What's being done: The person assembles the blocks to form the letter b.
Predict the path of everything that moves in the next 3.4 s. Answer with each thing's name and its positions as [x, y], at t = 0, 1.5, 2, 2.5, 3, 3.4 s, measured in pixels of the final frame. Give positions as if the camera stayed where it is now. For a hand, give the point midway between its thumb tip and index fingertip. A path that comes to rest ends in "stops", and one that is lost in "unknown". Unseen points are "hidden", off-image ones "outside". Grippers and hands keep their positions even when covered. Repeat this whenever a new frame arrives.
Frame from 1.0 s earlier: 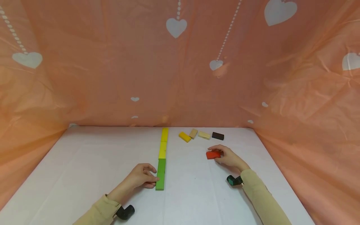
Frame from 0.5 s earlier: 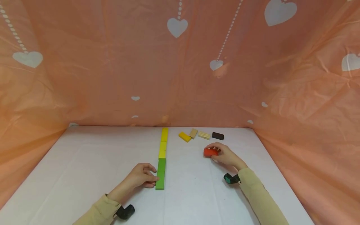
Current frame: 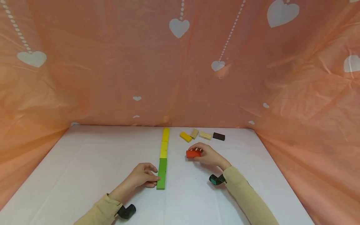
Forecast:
red block: [193, 154] [174, 160] [174, 160] [174, 158] [173, 158] hidden
right hand: [189, 155] [169, 162] [170, 162] [170, 159] [169, 159] unknown

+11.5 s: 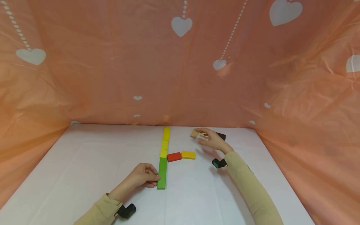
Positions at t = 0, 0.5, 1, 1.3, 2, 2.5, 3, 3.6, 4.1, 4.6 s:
pale striped wooden block: [205, 136] [205, 134] [205, 134] [205, 135] [205, 135] [204, 141] [206, 149] [206, 162] [203, 164] [200, 164]
right hand: [195, 136] [198, 134] [200, 134] [202, 134] [202, 135] [200, 140] [201, 148] [201, 162] [198, 164] [195, 163]

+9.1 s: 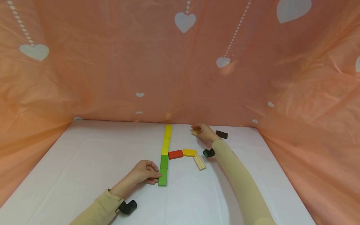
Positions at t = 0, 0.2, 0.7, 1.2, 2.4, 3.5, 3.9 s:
plain tan wooden block: [196, 132] [196, 132] [197, 133] [198, 135] [192, 157] [180, 178] [177, 179]
right hand: [192, 132] [192, 132] [193, 134] [193, 135] [185, 159] [174, 179] [172, 181]

